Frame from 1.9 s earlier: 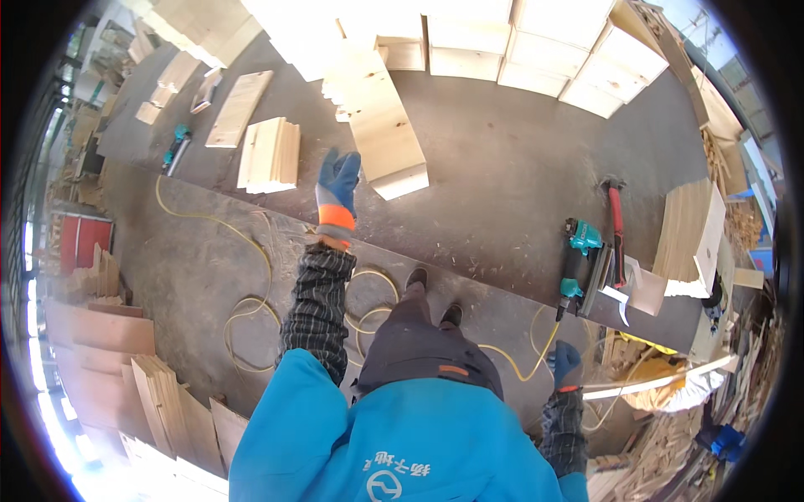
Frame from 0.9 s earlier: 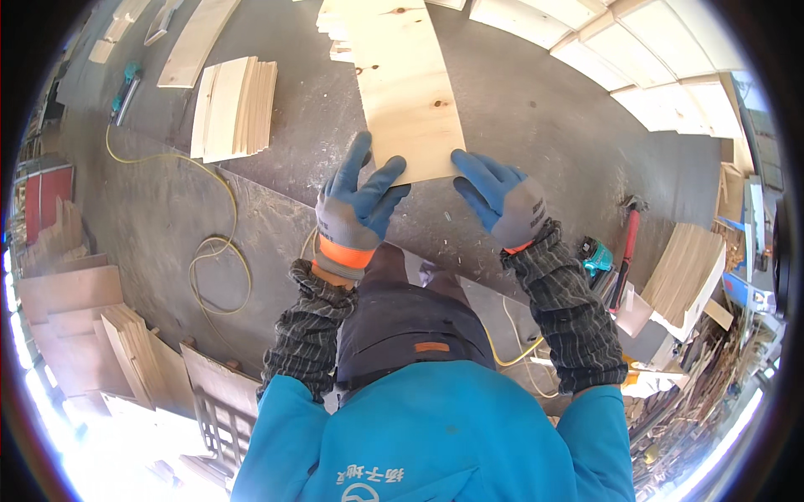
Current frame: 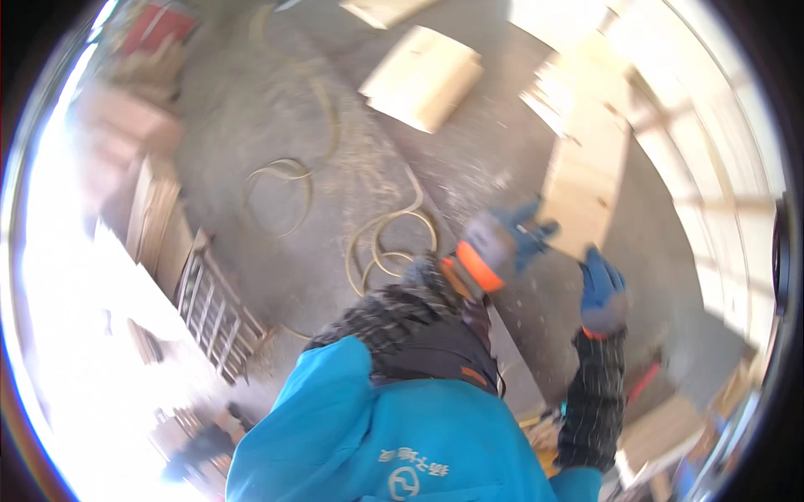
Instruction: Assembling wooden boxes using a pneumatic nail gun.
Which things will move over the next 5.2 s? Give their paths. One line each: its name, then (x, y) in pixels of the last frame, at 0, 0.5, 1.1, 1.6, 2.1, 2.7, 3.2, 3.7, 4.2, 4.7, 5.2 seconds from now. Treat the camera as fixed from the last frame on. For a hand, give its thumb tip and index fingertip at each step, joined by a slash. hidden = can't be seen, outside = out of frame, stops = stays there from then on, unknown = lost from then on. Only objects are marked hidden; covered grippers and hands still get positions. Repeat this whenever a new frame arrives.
long knotty plywood panel: (590, 169) (609, 141) (571, 144) (565, 145) (571, 145) (577, 152) stops
teal pneumatic nail gun: (591, 380) (591, 380) (591, 380) (591, 382) (613, 395) (600, 325) (598, 323) (614, 339) (602, 351) (583, 340) (559, 311)
left hand: (542, 241)/(543, 220) (593, 257)/(600, 238) (546, 254)/(559, 239) (541, 247)/(553, 233) (541, 253)/(553, 239) (550, 257)/(561, 246) (547, 258)/(561, 247) (547, 259)/(561, 247) (512, 246)/(528, 215) (515, 241)/(530, 221) (516, 243)/(529, 223)
right hand: (589, 272)/(595, 251) (601, 263)/(601, 243) (615, 336)/(637, 327) (572, 382)/(598, 396) (604, 403)/(602, 394) (587, 348)/(585, 323) (583, 347)/(582, 320) (599, 360)/(594, 336) (588, 370)/(584, 345) (566, 363)/(569, 329) (544, 334)/(539, 317)

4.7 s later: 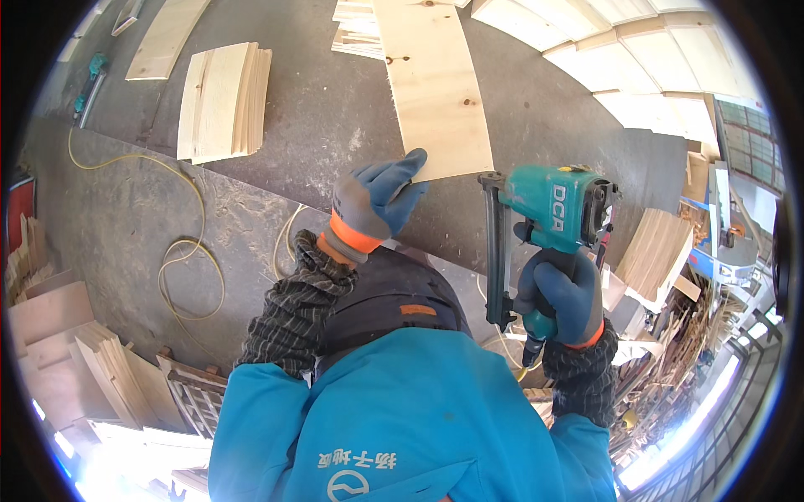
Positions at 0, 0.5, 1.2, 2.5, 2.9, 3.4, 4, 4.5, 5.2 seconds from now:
long knotty plywood panel: (432, 70) (434, 69) (432, 68) (430, 69) (424, 58) (572, 171) (577, 186) (579, 177) (573, 172)
short plywood end panel: hidden hidden hidden hidden hidden (609, 224) (510, 112) (533, 98) (538, 92)
short plywood end panel: (214, 100) (214, 100) (214, 100) (214, 100) (214, 100) (214, 100) (214, 100) (210, 90) (425, 170)
teal pneumatic nail gun: (544, 238) (507, 227) (508, 225) (564, 230) (554, 243) (558, 248) (564, 263) stops
left hand: (421, 184)/(423, 158) (423, 185)/(423, 160) (424, 187)/(425, 158) (421, 192)/(417, 163) (393, 97)/(357, 75) (504, 158)/(507, 127) (282, 80)/(218, 63) (208, 106)/(189, 91) (375, 170)/(376, 165)
right hand: (542, 271)/(524, 235) (505, 261)/(489, 245) (502, 258)/(485, 233) (554, 256)/(540, 230) (555, 258)/(565, 242) (591, 249)/(591, 235) (603, 270)/(594, 251) (577, 254)/(569, 241) (560, 262)/(554, 246)

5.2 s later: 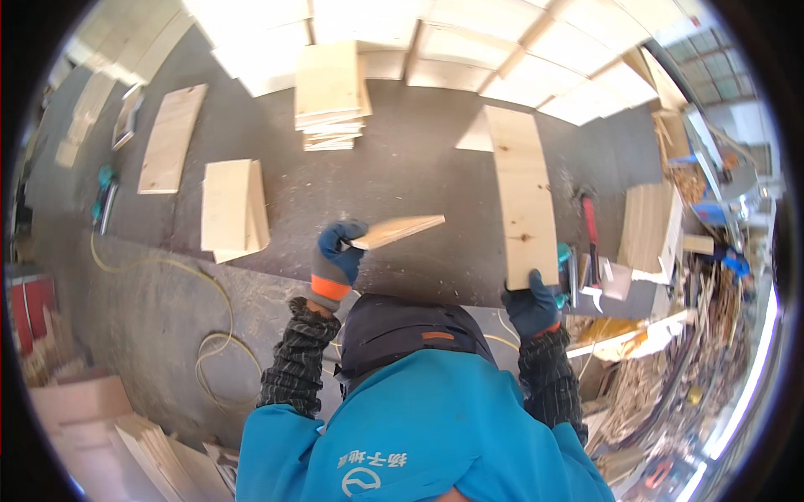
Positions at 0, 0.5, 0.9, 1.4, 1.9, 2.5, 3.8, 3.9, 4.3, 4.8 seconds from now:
long knotty plywood panel: (524, 191) (512, 195) (507, 189) (519, 195) (520, 186) (519, 179) (520, 185) (519, 188) (522, 185) (523, 181)
short plywood end panel: (398, 231) (460, 265) hidden hidden hidden (515, 267) hidden hidden hidden hidden
left hand: (361, 241)/(359, 237) (458, 263)/(459, 258) (461, 270)/(457, 252) (449, 263)/(450, 250) (472, 260)/(473, 246) (474, 262)/(476, 235) (484, 272)/(490, 249) (485, 273)/(493, 251) (487, 266)/(491, 240) (489, 259)/(493, 238)
right hand: (540, 272)/(532, 260) (505, 268)/(488, 283) (491, 265)/(474, 279) (509, 280)/(518, 250) (525, 250)/(501, 249) (517, 242)/(507, 249) (529, 278)/(528, 249) (530, 280)/(529, 250) (536, 270)/(532, 241) (534, 262)/(529, 238)

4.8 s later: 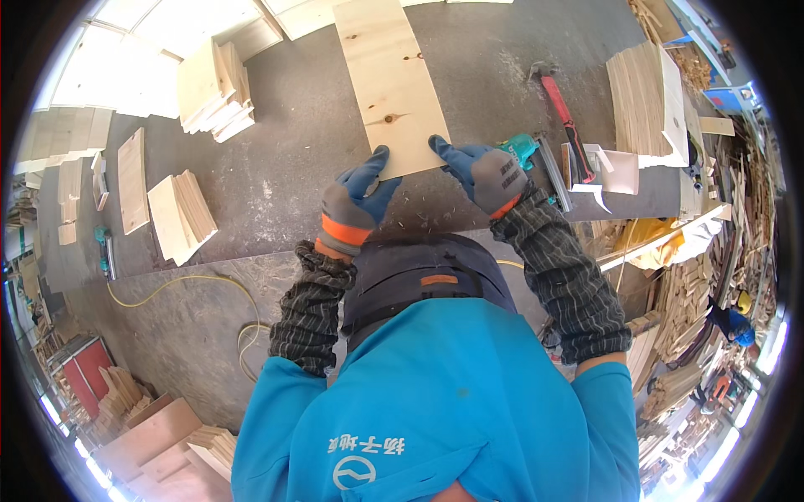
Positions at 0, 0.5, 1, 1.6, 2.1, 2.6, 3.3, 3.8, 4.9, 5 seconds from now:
teal pneumatic nail gun: (533, 163) (533, 163) (533, 163) (533, 163) (533, 163) (533, 163) (524, 164) (533, 167) (517, 216) (517, 216)
left hand: (396, 179)/(386, 153) (395, 186)/(390, 158) (402, 187)/(391, 158) (401, 193)/(391, 166) (401, 197)/(394, 167) (429, 195)/(426, 147) (436, 184)/(439, 162) (438, 181)/(441, 163) stops
right hand: (461, 165)/(437, 139) (459, 167)/(439, 140) (461, 170)/(444, 142) (465, 176)/(444, 148) (469, 184)/(447, 152) (469, 189)/(449, 155) (525, 171)/(542, 141) (529, 189)/(541, 168) (505, 245)/(501, 234) (508, 245)/(502, 232)

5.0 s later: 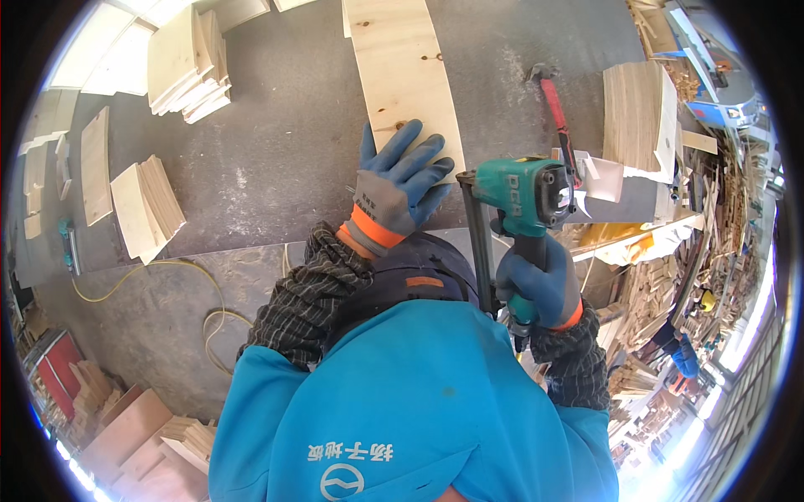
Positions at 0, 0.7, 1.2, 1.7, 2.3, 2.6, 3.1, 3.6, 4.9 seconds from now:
long knotty plywood panel: (404, 78) (407, 81) (407, 81) (406, 82) (405, 81) (405, 80) (404, 80) (404, 80) (404, 97)
short plywood end panel: (347, 19) (343, 22) (340, 28) (338, 28) (335, 27) (336, 27) (335, 26) (336, 22) outside
teal pneumatic nail gun: (515, 226) (526, 243) (480, 233) (464, 234) (469, 237) (485, 231) (504, 231) (530, 231) (547, 187)
left hand: (444, 185)/(446, 168) (394, 199)/(382, 162) (399, 194)/(396, 173) (402, 197)/(398, 173) (402, 195)/(397, 171) (400, 194)/(396, 174) (398, 193)/(394, 175) (398, 192)/(392, 174) (380, 183)/(380, 153)
right hand: (514, 263)/(506, 247) (527, 279)/(512, 261) (482, 273)/(483, 272) (467, 275)/(465, 264) (472, 274)/(469, 267) (489, 269)/(475, 239) (501, 266)/(493, 247) (527, 264)/(514, 234) (483, 209)/(480, 201)

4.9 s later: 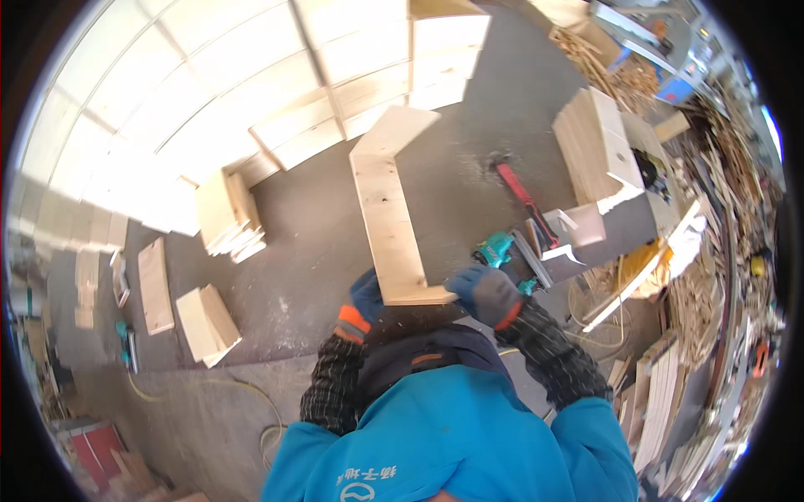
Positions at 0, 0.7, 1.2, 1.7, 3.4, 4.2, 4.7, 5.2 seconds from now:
long knotty plywood panel: (388, 226) (410, 210) (393, 198) (393, 198) (393, 198) (393, 198) (393, 198) hidden
short plywood end panel: (422, 296) (442, 265) (449, 250) stops
long plain plywood panel: (616, 138) (616, 138) (635, 145) (502, 160) (408, 176) (413, 180) stops
left hand: (390, 294)/(386, 271) (422, 278)/(418, 264) (402, 281)/(390, 262) (445, 234)/(426, 210) (406, 222)/(399, 207) (430, 260)/(411, 229) (437, 259)/(423, 230) (424, 259)/(418, 230)
right hand: (460, 293)/(456, 287) (597, 193)/(627, 172) (664, 190)/(653, 187) (556, 223)/(536, 214) (467, 244)/(464, 219) (475, 239)/(469, 220) (488, 237)/(474, 218) (481, 243)/(470, 225)

